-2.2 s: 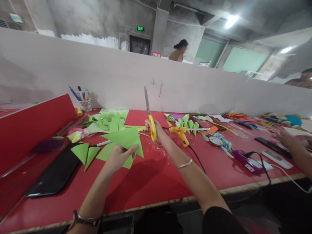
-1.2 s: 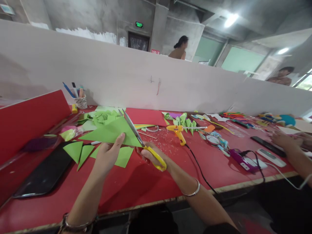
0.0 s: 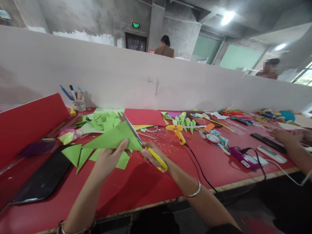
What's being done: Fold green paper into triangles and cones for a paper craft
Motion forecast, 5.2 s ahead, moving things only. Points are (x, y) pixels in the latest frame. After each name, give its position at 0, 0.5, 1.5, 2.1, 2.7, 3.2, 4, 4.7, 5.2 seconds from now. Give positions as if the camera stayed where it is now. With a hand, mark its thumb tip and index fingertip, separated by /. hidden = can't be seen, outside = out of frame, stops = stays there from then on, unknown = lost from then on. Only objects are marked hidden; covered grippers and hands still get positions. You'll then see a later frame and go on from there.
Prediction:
yellow-handled scissors: (143, 146) (143, 147) (149, 138) (142, 140) (138, 142) (138, 141) (148, 135) (147, 138) (148, 138)
folded green paper triangle: (117, 137) (117, 138) (119, 143) (135, 168) (135, 168) (135, 168) (135, 168) (136, 162) (136, 155)
left hand: (128, 140)/(129, 155) (129, 142)/(128, 158) (124, 144)/(118, 157) (115, 138)/(120, 147) (117, 138)/(115, 141) (107, 136)/(107, 139) (109, 115)/(103, 109) (137, 168)/(135, 152) (130, 156)/(132, 154)
right hand: (139, 150)/(141, 156) (140, 152)/(141, 157) (147, 139)/(147, 148) (141, 147)/(149, 141) (139, 147)/(146, 138) (142, 146)/(147, 138) (150, 141)/(155, 137) (150, 144)/(155, 139) (150, 144)/(155, 141)

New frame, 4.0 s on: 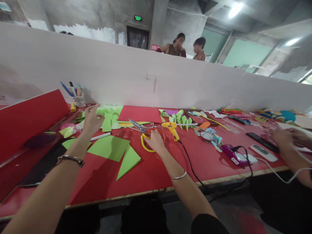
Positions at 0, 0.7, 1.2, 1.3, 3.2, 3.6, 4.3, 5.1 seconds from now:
yellow-handled scissors: (144, 131) (143, 134) (143, 134) (143, 134) (138, 124) stops
folded green paper triangle: (129, 161) (130, 155) (130, 149) (128, 146) (127, 151) (134, 169) stops
left hand: (105, 112)/(100, 105) (130, 160)/(130, 146) (124, 150)/(127, 148) (123, 148)/(125, 145) (124, 150)/(123, 146) (120, 177)/(130, 165) (129, 185)/(135, 179) (127, 172)/(118, 183)
right hand: (145, 137)/(150, 133) (145, 139)/(149, 134) (145, 139)/(150, 137) (144, 139)/(149, 136) (139, 160)/(128, 155) (146, 168)/(139, 167) (149, 177)/(143, 179) (145, 164)/(148, 170)

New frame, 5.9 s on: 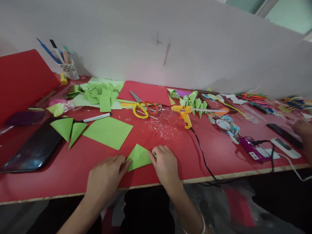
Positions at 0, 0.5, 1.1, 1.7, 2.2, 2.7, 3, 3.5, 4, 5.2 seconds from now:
folded green paper triangle: (139, 158) (137, 159) (137, 160) (139, 160) (139, 160) (139, 161) (137, 157) (134, 178) (140, 171) (122, 149)
left hand: (127, 161)/(119, 171) (124, 172)/(136, 154) (118, 177)/(138, 150) (119, 175)/(138, 148) (119, 174)/(138, 149) (117, 178)/(139, 149) (127, 183)/(137, 150) (137, 160)/(133, 163) (105, 145)/(109, 143) (113, 140)/(108, 146)
right hand: (149, 152)/(154, 157) (149, 152)/(153, 156) (150, 152)/(153, 153) (131, 189)/(129, 172) (159, 179)/(157, 163) (159, 168)/(154, 155) (150, 161)/(149, 157) (142, 162)/(143, 164) (157, 160)/(158, 163) (168, 134)/(165, 137)

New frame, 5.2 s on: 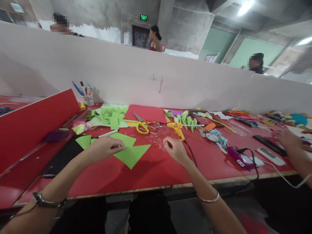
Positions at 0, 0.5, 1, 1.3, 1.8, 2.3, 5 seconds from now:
folded green paper triangle: (132, 155) (137, 163) (143, 153) (142, 152) (145, 154) (143, 163) hidden
left hand: (126, 147)/(121, 153) (135, 153)/(135, 156) (122, 146)/(122, 149) (139, 156)/(134, 165) (141, 157)/(133, 166) (136, 160)/(131, 168) unknown
right hand: (165, 144)/(163, 147) (141, 156)/(142, 158) (149, 145)/(151, 150) (149, 146)/(150, 151) (179, 136)/(183, 132) (182, 137)/(182, 135) (165, 171)/(164, 154)

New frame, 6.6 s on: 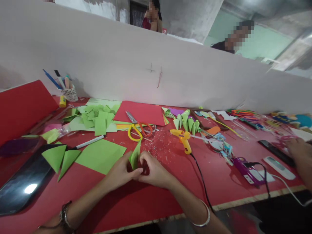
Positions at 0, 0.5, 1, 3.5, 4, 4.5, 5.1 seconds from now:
folded green paper triangle: (135, 156) (140, 157) (137, 154) (142, 145) (142, 146) (140, 143) (134, 141)
left hand: (142, 167)/(138, 162) (135, 157)/(132, 161) (125, 150)/(129, 150) unknown
right hand: (135, 177)/(142, 166) (143, 160)/(145, 152) (151, 154)/(145, 152) (154, 145)/(154, 150) (153, 146)/(153, 150) (154, 141)/(152, 144) (148, 144)/(147, 146)

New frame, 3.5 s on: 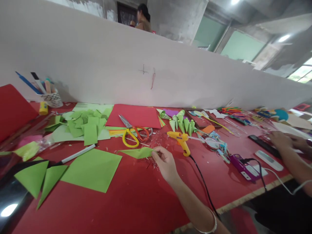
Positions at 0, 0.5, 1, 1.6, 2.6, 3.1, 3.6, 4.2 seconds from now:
folded green paper triangle: (139, 153) (139, 154) (137, 152) (130, 150) (128, 154) (129, 156) (124, 153) (128, 158)
right hand: (152, 152)/(152, 157) (151, 154)/(151, 158) (152, 148)/(150, 151) (145, 152)/(144, 154) (142, 158)/(145, 159) (139, 158)/(140, 159) (137, 160)/(138, 150) (131, 167)/(131, 165)

